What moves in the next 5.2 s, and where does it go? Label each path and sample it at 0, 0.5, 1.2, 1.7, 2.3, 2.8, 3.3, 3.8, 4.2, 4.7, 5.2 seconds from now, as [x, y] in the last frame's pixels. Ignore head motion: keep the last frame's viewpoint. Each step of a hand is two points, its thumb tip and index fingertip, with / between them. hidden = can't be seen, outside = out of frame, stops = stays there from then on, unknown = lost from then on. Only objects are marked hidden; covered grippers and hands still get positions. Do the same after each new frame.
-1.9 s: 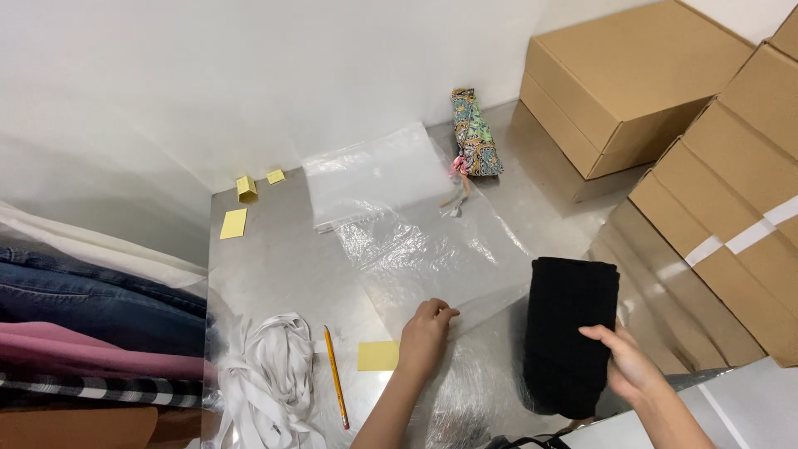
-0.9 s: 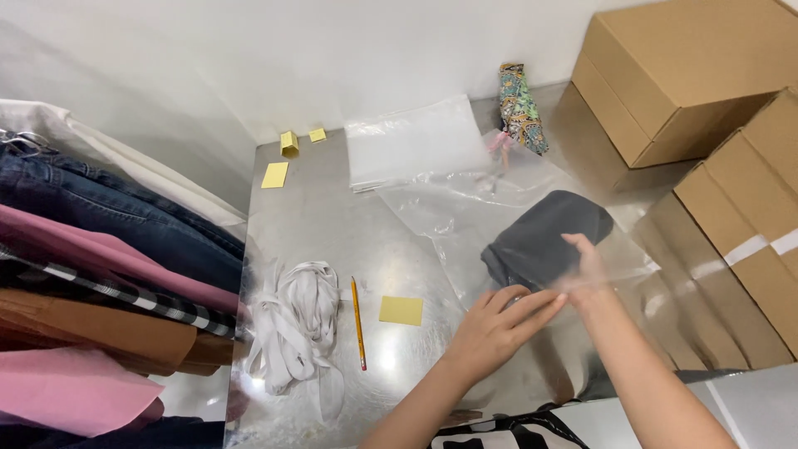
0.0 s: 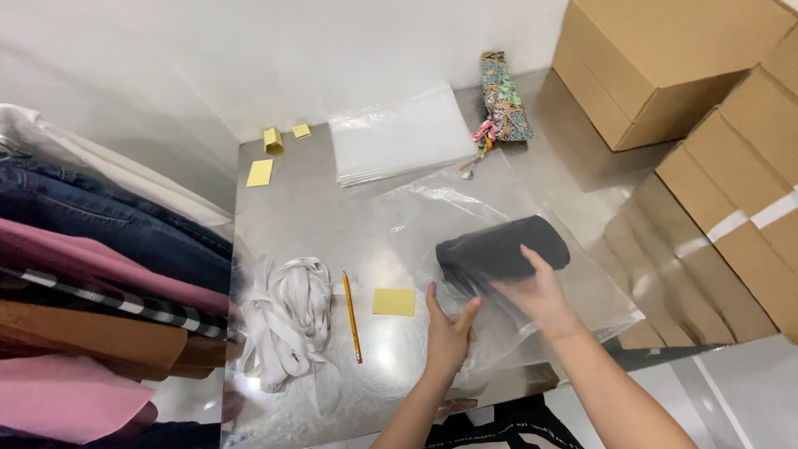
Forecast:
folded black garment: [501, 253] [446, 201] [434, 191] stops
clear plastic bag: [505, 262] [503, 276] [469, 272] [459, 277] [469, 273] stops
left hand: [476, 297]/[429, 283] [459, 338]/[436, 305] [407, 336]/[408, 347] [402, 314]/[403, 318] [402, 267]/[387, 247] [429, 222]/[402, 195] [408, 237]/[368, 214] [441, 287]/[435, 263] [450, 326]/[433, 296] [419, 354]/[418, 326] [447, 393]/[423, 339]
right hand: [517, 246]/[496, 255] [460, 193]/[455, 200] [488, 216]/[484, 213] [556, 317]/[549, 292] [517, 213]/[511, 193] [425, 224]/[416, 190] [472, 213]/[476, 178] [447, 298]/[440, 265] [530, 299]/[534, 274] [433, 413]/[434, 392] [531, 358]/[541, 350]

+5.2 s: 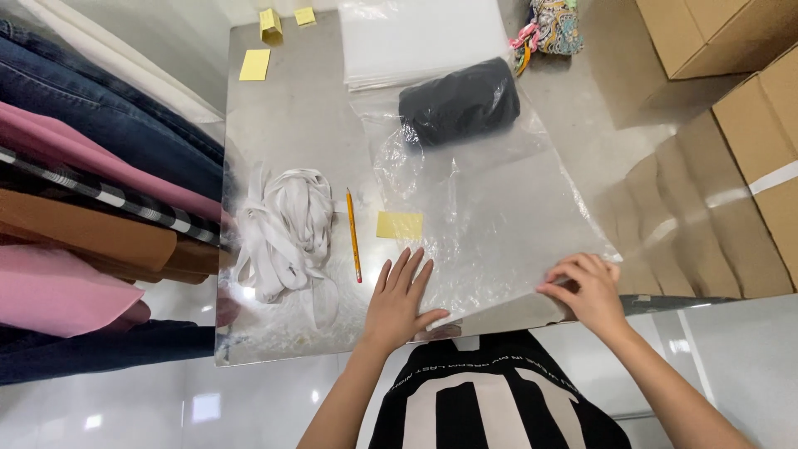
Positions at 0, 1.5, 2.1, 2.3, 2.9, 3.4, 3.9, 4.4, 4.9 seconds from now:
folded black garment: [459, 104] [475, 96] [538, 51] [566, 83] [555, 174] [552, 196] [552, 195] [558, 189] [558, 189]
clear plastic bag: [484, 193] [489, 154] [558, 81] [560, 111] [541, 203] [538, 228] [539, 228] [548, 218] [548, 218]
left hand: [450, 315]/[431, 261] [381, 135]/[386, 148] [442, 27]/[445, 42] [444, 115]/[440, 131] [448, 215]/[442, 236] [433, 226]/[425, 232] [446, 213]/[436, 216] [542, 216]/[547, 178] [521, 229]/[493, 168]
right hand: [539, 290]/[549, 283] [595, 93]/[591, 102] [712, 47]/[695, 57] [676, 142]/[670, 144] [632, 237]/[626, 250] [625, 265]/[628, 275] [612, 251]/[638, 259] [532, 211]/[544, 180] [522, 221]/[547, 183]

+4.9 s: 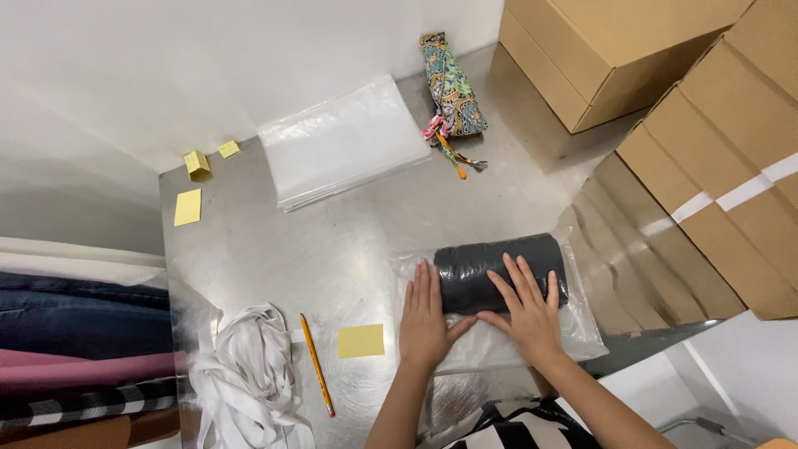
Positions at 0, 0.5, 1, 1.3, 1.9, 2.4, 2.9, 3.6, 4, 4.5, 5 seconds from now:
folded black garment: [500, 274] [500, 274] [500, 274] [500, 276] [500, 273] [515, 237] [523, 274] [511, 309] [511, 309] [511, 318] [512, 327]
clear plastic bag: [499, 303] [499, 303] [496, 304] [496, 303] [497, 298] [503, 240] [511, 274] [502, 306] [503, 307] [504, 316] [506, 325]
left hand: [478, 320]/[435, 267] [470, 321]/[406, 268] [417, 325]/[373, 284] [405, 324]/[395, 324] [412, 316]/[417, 317] [413, 261]/[419, 265] [420, 289]/[415, 303] [398, 291]/[399, 304] [397, 297]/[402, 302] [398, 295]/[401, 299] [410, 304]/[383, 295]
right hand: [477, 312]/[489, 272] [508, 321]/[543, 265] [567, 317]/[587, 284] [574, 310]/[590, 315] [578, 294]/[571, 299] [605, 252]/[592, 256] [612, 294]/[606, 302] [625, 321]/[629, 339] [517, 243]/[523, 262] [504, 278]/[526, 289] [506, 321]/[530, 315]

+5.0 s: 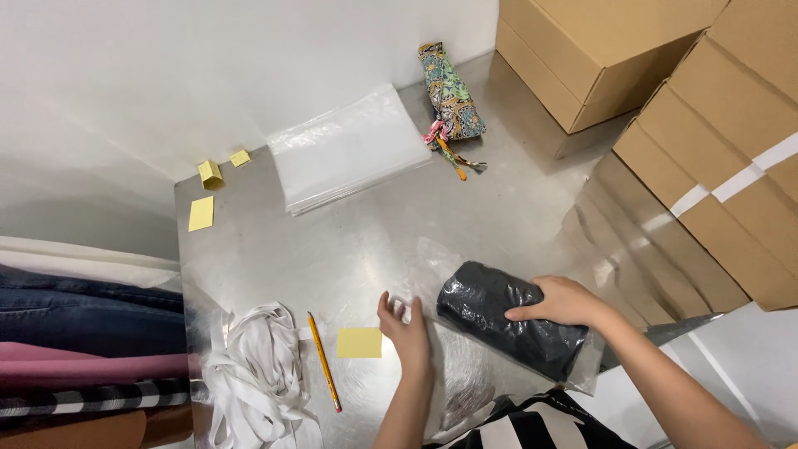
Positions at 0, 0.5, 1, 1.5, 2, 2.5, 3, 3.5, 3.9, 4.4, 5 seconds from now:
folded black garment: [511, 319] [491, 306] [562, 254] [600, 205] [609, 202] stops
clear plastic bag: [506, 319] [484, 299] [561, 254] [598, 205] [607, 201] stops
clear plastic bag: hidden hidden hidden hidden [343, 142] [346, 143] [348, 135] [485, 267] [490, 268] [528, 263] [574, 256]
left hand: [412, 301]/[386, 293] [473, 294]/[474, 293] [478, 267]/[468, 263] [392, 273]/[379, 263] [342, 210]/[337, 195] [344, 190]/[342, 187] [358, 175]/[357, 179] [442, 249]/[424, 233] [443, 277]/[439, 271] [516, 278]/[525, 268] [453, 288]/[449, 299]
right hand: [506, 315]/[531, 310] [495, 292]/[489, 290] [549, 262]/[564, 242] [599, 195]/[620, 168] [452, 219]/[463, 186] [447, 215]/[460, 181] [450, 216]/[462, 181] [535, 246]/[530, 238] [532, 261]/[530, 245] [514, 248]/[508, 240] [590, 238]/[585, 228]

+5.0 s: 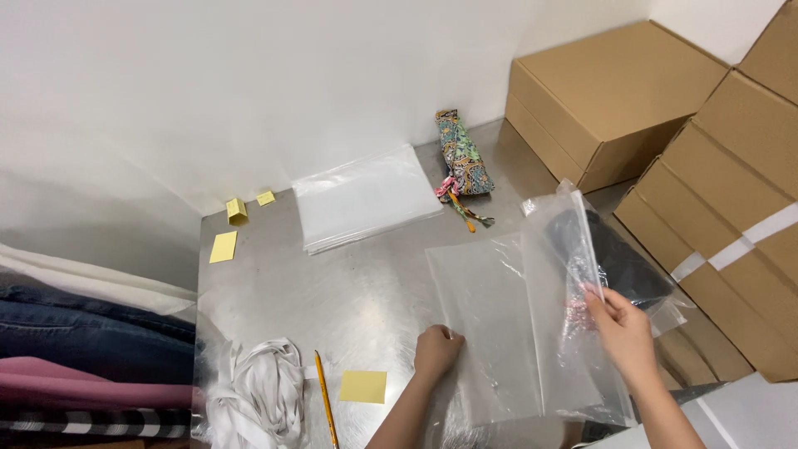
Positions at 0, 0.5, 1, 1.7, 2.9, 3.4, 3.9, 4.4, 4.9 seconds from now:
clear plastic bag: [574, 312] [507, 314] [466, 313] [469, 309] [443, 326] [446, 325] [423, 320] [384, 260] [409, 281]
clear plastic bag: [484, 327] [403, 229] [394, 237] stops
yellow sticky note: [363, 387] [363, 387] [363, 387] [335, 379] [343, 391] stops
left hand: [456, 336]/[452, 347] [349, 227]/[356, 218] [407, 348]/[407, 344] [369, 398]/[372, 386] [385, 415]/[386, 427] [448, 373]/[435, 340] [440, 338]/[429, 300] [400, 325]/[392, 286] [412, 334]/[406, 306]
right hand: [588, 295]/[584, 286] [551, 331]/[549, 333] [504, 340]/[502, 347] [507, 340]/[506, 346] [520, 337]/[514, 340] [526, 317]/[519, 318] [465, 293]/[449, 288] [397, 207]/[369, 204] [532, 269]/[530, 275]

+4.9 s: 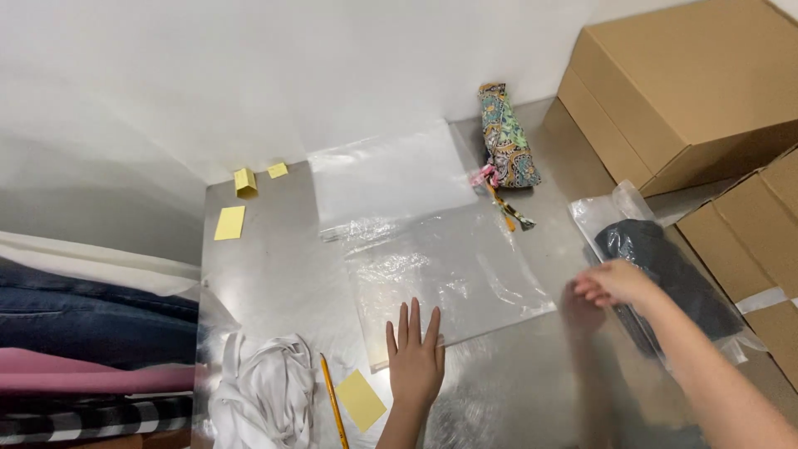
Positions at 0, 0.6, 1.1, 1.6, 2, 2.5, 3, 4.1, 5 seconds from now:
clear plastic bag: [446, 284] [454, 278] [452, 285] [485, 298] [491, 296] [503, 309] [512, 314] [464, 323] [541, 321]
colorful patterned folded garment: [506, 138] [508, 134] [586, 241] [652, 319] [669, 347] [693, 373] [544, 352] [462, 306] [534, 335]
left hand: [442, 338]/[437, 307] [443, 329]/[442, 298] [436, 334]/[441, 311] [460, 362]/[482, 332] [511, 371]/[531, 325] [498, 370]/[524, 334] [532, 405]/[564, 374] [441, 433]/[407, 388] [490, 401]/[492, 403]
right hand: [580, 276]/[575, 282] [507, 160]/[534, 158] [580, 280]/[585, 260] [630, 354]/[618, 329] [596, 350]/[596, 330] [608, 360]/[634, 351] [548, 359]/[535, 347] [485, 293]/[508, 274] [512, 383]/[514, 363]

